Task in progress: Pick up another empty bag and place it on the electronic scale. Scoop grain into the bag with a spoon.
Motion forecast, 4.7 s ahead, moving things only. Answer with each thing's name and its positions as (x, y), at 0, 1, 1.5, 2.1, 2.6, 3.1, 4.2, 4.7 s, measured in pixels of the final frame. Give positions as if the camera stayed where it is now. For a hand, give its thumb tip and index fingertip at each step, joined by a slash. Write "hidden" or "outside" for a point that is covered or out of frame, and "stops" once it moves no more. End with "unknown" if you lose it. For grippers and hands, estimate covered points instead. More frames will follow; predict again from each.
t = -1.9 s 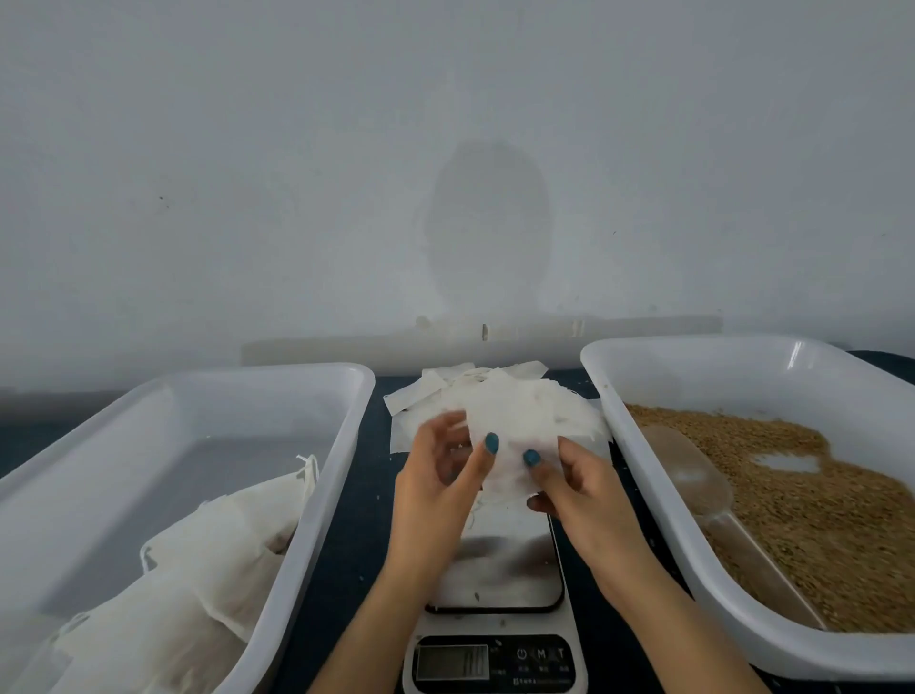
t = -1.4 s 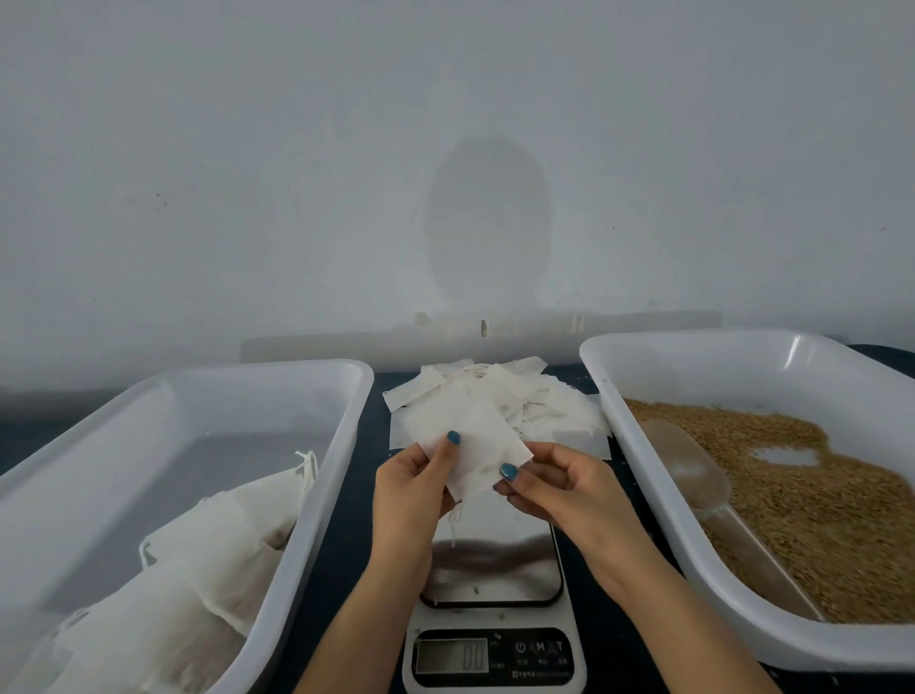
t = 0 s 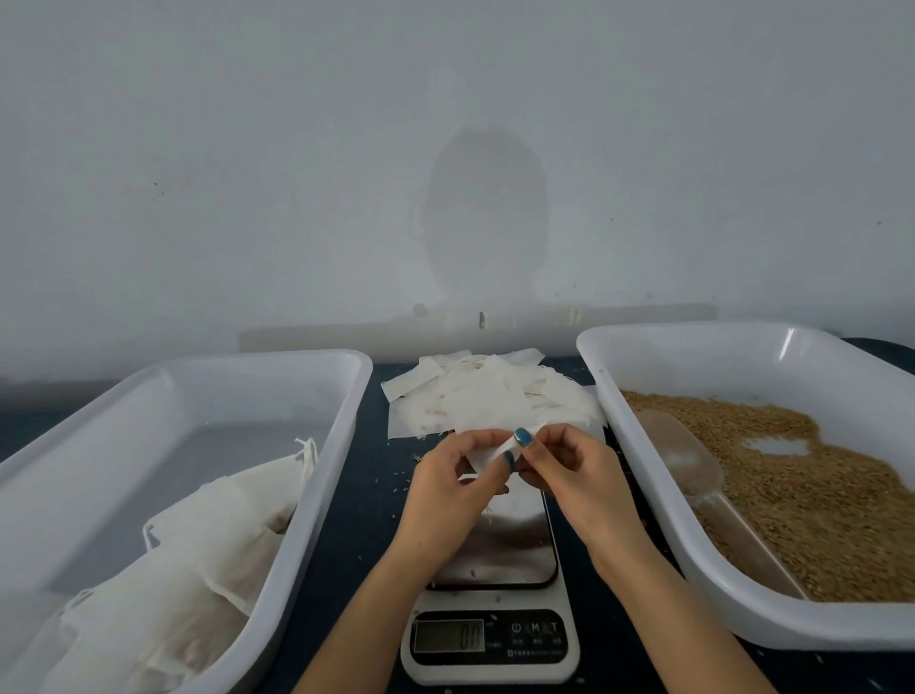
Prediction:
white drawstring filter bag: (495, 464) (492, 450) (470, 459) (470, 474) (496, 482) (479, 465) (439, 459) (447, 460)
clear plastic scoop: (701, 488) (701, 488) (701, 488) (701, 488) (701, 488) (701, 488) (751, 490) (715, 472)
left hand: (512, 447)/(515, 431) (477, 448)/(466, 464) (459, 436)/(459, 446) (456, 441)/(473, 443) (527, 518)/(510, 412) (501, 481)/(498, 455) (464, 473)/(465, 453) (472, 476)/(473, 465)
right hand: (520, 435)/(518, 441) (519, 447)/(511, 439) (442, 499)/(470, 456) (481, 469)/(487, 471) (510, 441)/(503, 433) (544, 440)/(535, 409) (801, 523)/(768, 518) (721, 487)/(729, 513)

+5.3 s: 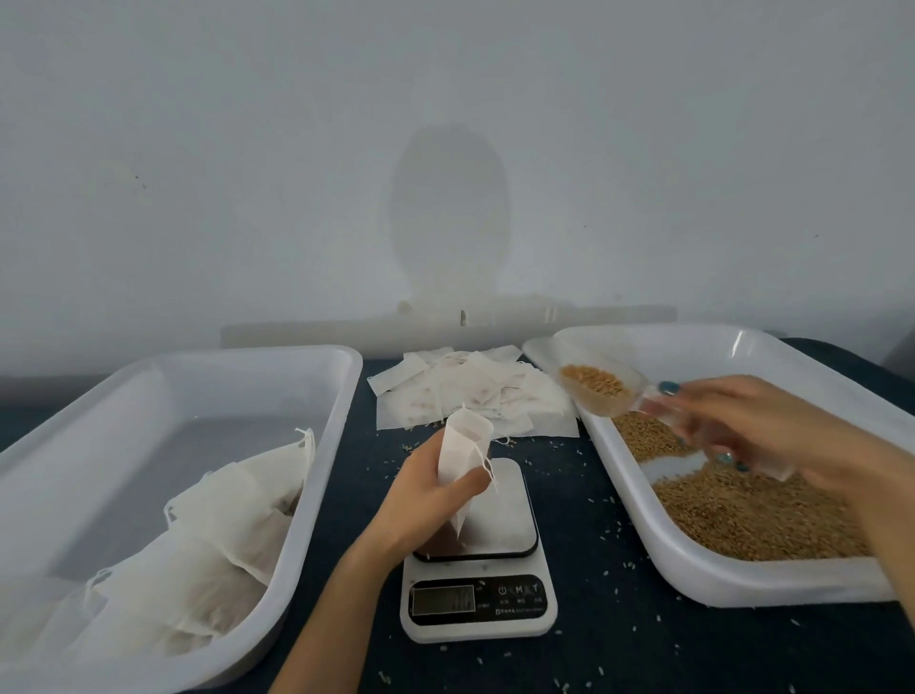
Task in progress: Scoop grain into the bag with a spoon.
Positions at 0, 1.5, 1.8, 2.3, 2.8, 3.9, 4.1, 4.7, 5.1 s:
white drawstring filter bag: (463, 458) (466, 474) (458, 466) (425, 453) (446, 466) (482, 470) (477, 475) stops
clear plastic scoop: (629, 393) (571, 393) (573, 404) (676, 435) (653, 463) stops
left hand: (487, 469)/(481, 445) (492, 482)/(498, 448) (484, 474)/(491, 440) (432, 431)/(443, 415) (425, 411)/(454, 436) (468, 463)/(455, 467) (462, 460)/(450, 441) (435, 442)/(436, 428) (444, 448)/(456, 436)
right hand: (663, 400)/(638, 417) (597, 350)/(596, 369) (634, 379)/(619, 401) (686, 455)/(701, 483) (446, 492)/(461, 444) (488, 440)/(489, 453) (503, 448)/(496, 464) (537, 441)/(521, 441) (531, 445)/(520, 438)

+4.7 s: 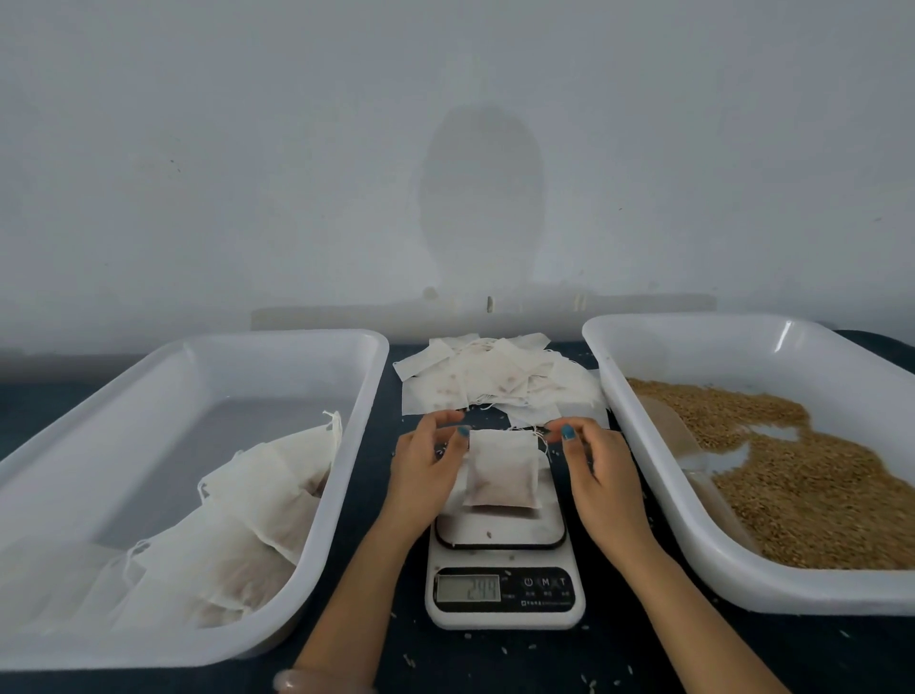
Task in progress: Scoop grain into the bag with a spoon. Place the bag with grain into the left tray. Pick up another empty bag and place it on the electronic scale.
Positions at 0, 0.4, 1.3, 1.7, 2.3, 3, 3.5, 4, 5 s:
white drawstring filter bag: (503, 469) (503, 469) (457, 453) (213, 417) (96, 537) (109, 527) stops
white drawstring filter bag: hidden hidden hidden hidden hidden (439, 387) (439, 387) (437, 389) (460, 392)
left hand: (461, 429)/(462, 414) (470, 435)/(483, 423) (458, 437)/(446, 426) (222, 393)/(191, 394) (104, 494)/(87, 483) (426, 431)/(441, 415) (440, 427)/(445, 400) (417, 422)/(414, 397) (436, 412)/(446, 390)
right hand: (566, 431)/(550, 430) (560, 435)/(548, 428) (459, 427)/(470, 442) (294, 486)/(286, 429) (315, 515)/(285, 493) (563, 415)/(561, 404) (561, 440)/(542, 430) (557, 440)/(540, 431) (560, 427)/(546, 417)

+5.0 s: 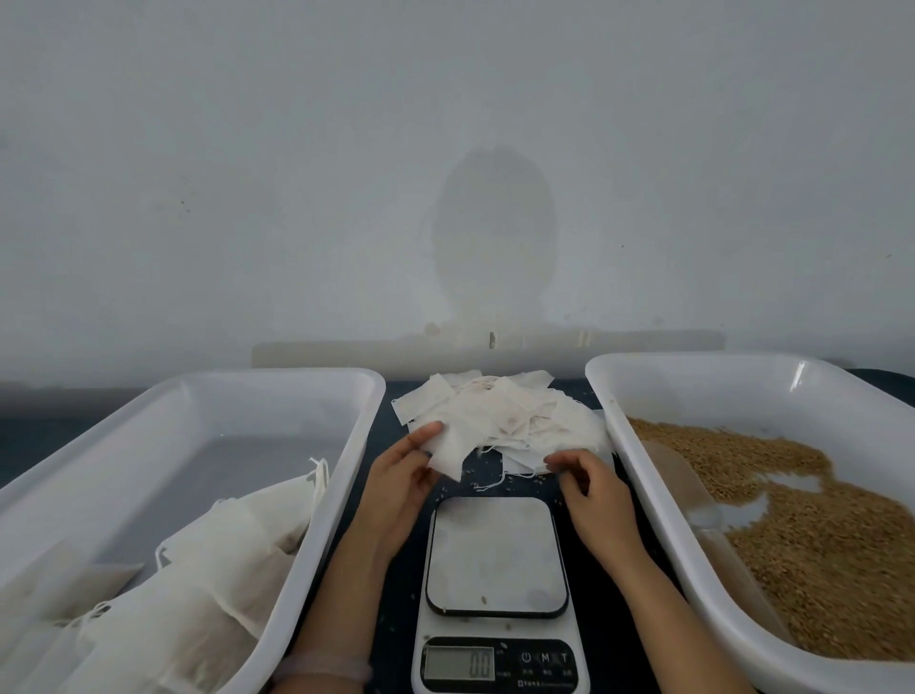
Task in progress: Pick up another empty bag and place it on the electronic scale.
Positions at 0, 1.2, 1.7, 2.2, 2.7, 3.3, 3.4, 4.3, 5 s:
white drawstring filter bag: (456, 436) (485, 459) (497, 452) (493, 441) (493, 443) (497, 445) (500, 446) (492, 465) (488, 467)
left hand: (432, 456)/(442, 433) (489, 451)/(475, 425) (524, 486)/(513, 439) (503, 455)/(492, 452) (496, 443)/(505, 445) (473, 444)/(483, 437) (477, 444)/(485, 437) (510, 486)/(491, 436) (518, 486)/(501, 462)
right hand: (562, 473)/(547, 463) (507, 458)/(518, 472) (515, 447)/(541, 452) (518, 453)/(528, 450) (518, 447)/(527, 450) (528, 448)/(534, 450) (526, 450)/(532, 448) (486, 495)/(497, 472) (495, 478)/(494, 449)

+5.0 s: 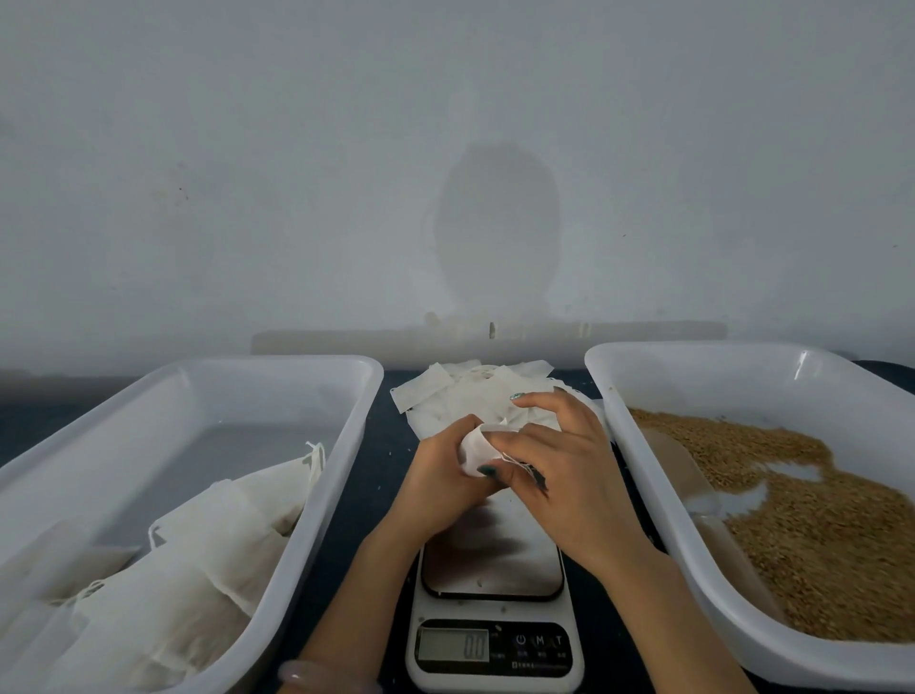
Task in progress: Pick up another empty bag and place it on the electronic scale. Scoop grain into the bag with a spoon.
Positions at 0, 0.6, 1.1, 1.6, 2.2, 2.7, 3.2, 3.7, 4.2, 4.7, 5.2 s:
white drawstring filter bag: (485, 451) (483, 453) (481, 444) (484, 444) (485, 446) (476, 444) (477, 445) (481, 446) (479, 446) (479, 439) (467, 459)
clear plastic scoop: (701, 498) (701, 498) (701, 498) (696, 500) (698, 481) (795, 553) (771, 538) (688, 457) (700, 428) (648, 395) (578, 407)
left hand: (515, 472)/(499, 448) (503, 478)/(505, 447) (512, 463)/(496, 436) (513, 462)/(497, 433) (511, 464)/(496, 437) (506, 463)/(492, 438) (512, 464)/(494, 439) (508, 467)/(498, 437) (510, 463)/(498, 437) (510, 446)/(502, 449) (497, 469)/(496, 457)
right hand: (492, 463)/(492, 433) (484, 467)/(486, 439) (686, 419)/(695, 429) (703, 541)/(720, 561) (710, 509)/(730, 507) (873, 539)/(858, 521) (845, 556)/(833, 574) (690, 449)/(723, 501) (723, 454)/(714, 475) (693, 393)/(676, 411) (625, 374)/(612, 391)

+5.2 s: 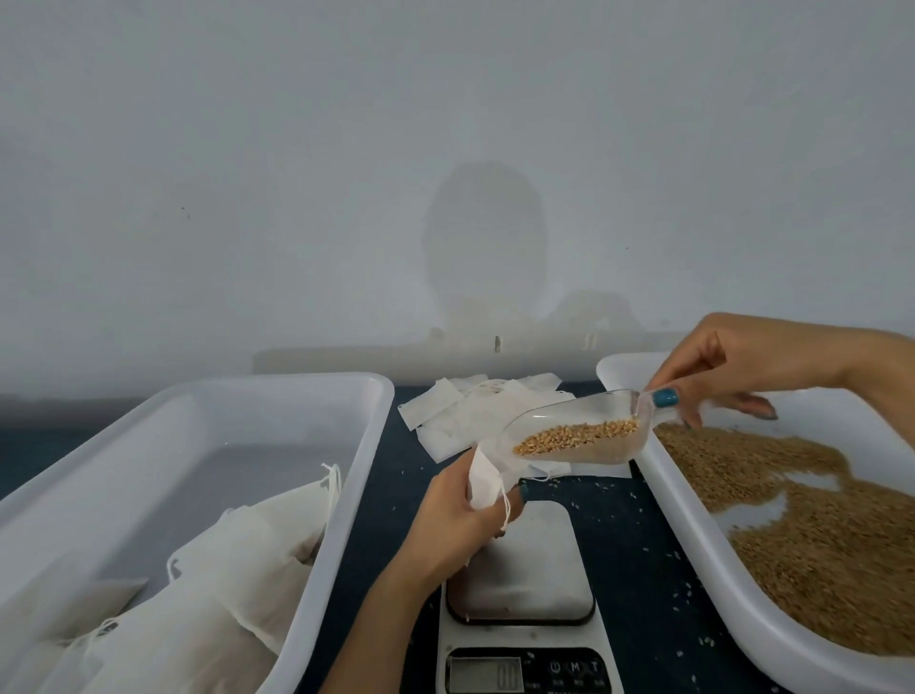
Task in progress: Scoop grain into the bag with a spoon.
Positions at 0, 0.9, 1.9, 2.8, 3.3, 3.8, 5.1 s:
white drawstring filter bag: (489, 478) (505, 485) (476, 475) (454, 470) (469, 481) (489, 494) (511, 529)
clear plastic scoop: (608, 424) (595, 418) (579, 426) (653, 434) (723, 513) stops
left hand: (520, 488)/(518, 476) (545, 495)/(529, 449) (500, 493)/(505, 444) (456, 461)/(489, 471) (476, 464)/(483, 476) (483, 425)/(529, 452) (467, 463)/(470, 473)
right hand: (657, 389)/(637, 406) (619, 382)/(622, 391) (622, 400)/(608, 410) (688, 486)/(667, 473) (722, 502)/(738, 530) (490, 484)/(496, 477) (555, 476)/(546, 483)

